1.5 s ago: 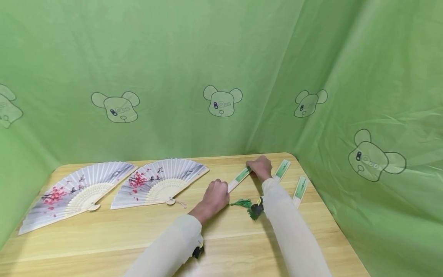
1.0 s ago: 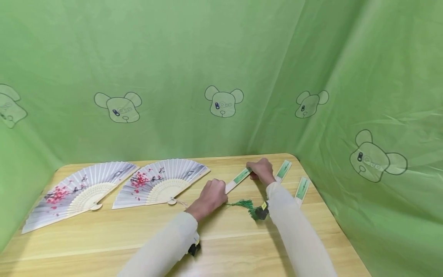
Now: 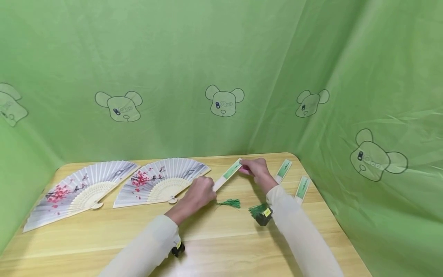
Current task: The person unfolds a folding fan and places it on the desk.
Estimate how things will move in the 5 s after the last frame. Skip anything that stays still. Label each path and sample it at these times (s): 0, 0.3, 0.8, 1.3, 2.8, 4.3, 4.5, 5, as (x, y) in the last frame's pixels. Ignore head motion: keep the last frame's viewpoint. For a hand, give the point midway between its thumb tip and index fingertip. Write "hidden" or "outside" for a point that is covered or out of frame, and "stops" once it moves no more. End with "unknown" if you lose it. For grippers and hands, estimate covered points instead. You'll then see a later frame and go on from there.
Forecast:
green folding fan with tassel: (224, 178) (219, 179) (213, 182) (208, 185) (204, 189) (199, 195) stops
left hand: (223, 191) (221, 191) (214, 192) (208, 200) (206, 208) (207, 204) stops
right hand: (251, 161) (249, 161) (244, 162) (237, 165) (219, 187) (211, 200) stops

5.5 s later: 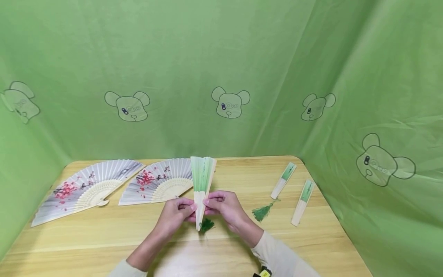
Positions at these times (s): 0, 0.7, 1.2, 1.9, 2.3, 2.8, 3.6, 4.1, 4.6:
green folding fan with tassel: (201, 191) (201, 188) (201, 186) (200, 184) (199, 182) (198, 179) (196, 177) stops
left hand: (209, 204) (208, 203) (206, 203) (204, 202) (203, 202) (200, 201) (198, 199) (196, 197) (195, 197)
right hand: (215, 199) (218, 198) (219, 198) (221, 196) (222, 195) (224, 193) stops

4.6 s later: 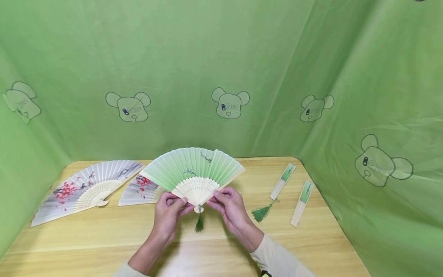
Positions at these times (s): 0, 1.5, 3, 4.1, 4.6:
green folding fan with tassel: (195, 175) (200, 171) (218, 173) (238, 180) (239, 181)
left hand: (195, 197) (202, 192) (218, 192) (237, 202) (241, 203)
right hand: (227, 191) (236, 188) (253, 183) (270, 186) (271, 187)

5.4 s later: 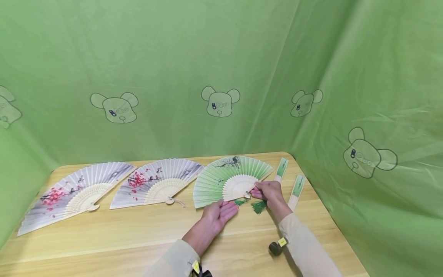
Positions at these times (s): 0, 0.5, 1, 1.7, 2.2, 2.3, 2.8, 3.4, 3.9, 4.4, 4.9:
left hand: (236, 199) (236, 198) (236, 199) (255, 199) (270, 197) (274, 196) (284, 194) (282, 193) (283, 197) stops
right hand: (266, 183) (266, 181) (265, 182) (278, 178) (288, 172) (289, 172) (292, 171) stops

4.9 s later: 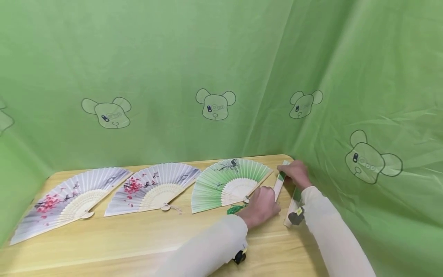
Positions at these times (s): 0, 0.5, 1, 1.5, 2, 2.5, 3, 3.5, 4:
green folding fan with tassel: (279, 183) (266, 180) (251, 181) (233, 186) (211, 192) (198, 195) (194, 197) (191, 199) (187, 201)
left hand: (282, 203) (266, 197) (249, 197) (229, 205) (211, 210) (200, 218) (196, 223) (194, 226) (196, 210)
right hand: (290, 171) (283, 167) (269, 166) (254, 169) (238, 174) (227, 178) (220, 184) (214, 187) (211, 187)

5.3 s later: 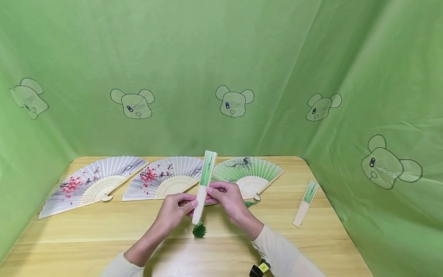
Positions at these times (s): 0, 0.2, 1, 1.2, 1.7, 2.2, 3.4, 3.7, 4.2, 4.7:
green folding fan with tassel: (204, 187) (203, 187) (202, 185) (202, 185) (200, 184) (199, 181) (194, 178) (193, 177) (193, 174) (192, 170)
left hand: (209, 200) (209, 200) (206, 199) (206, 200) (204, 200) (203, 200) (198, 198) (197, 197) (195, 195) (193, 192)

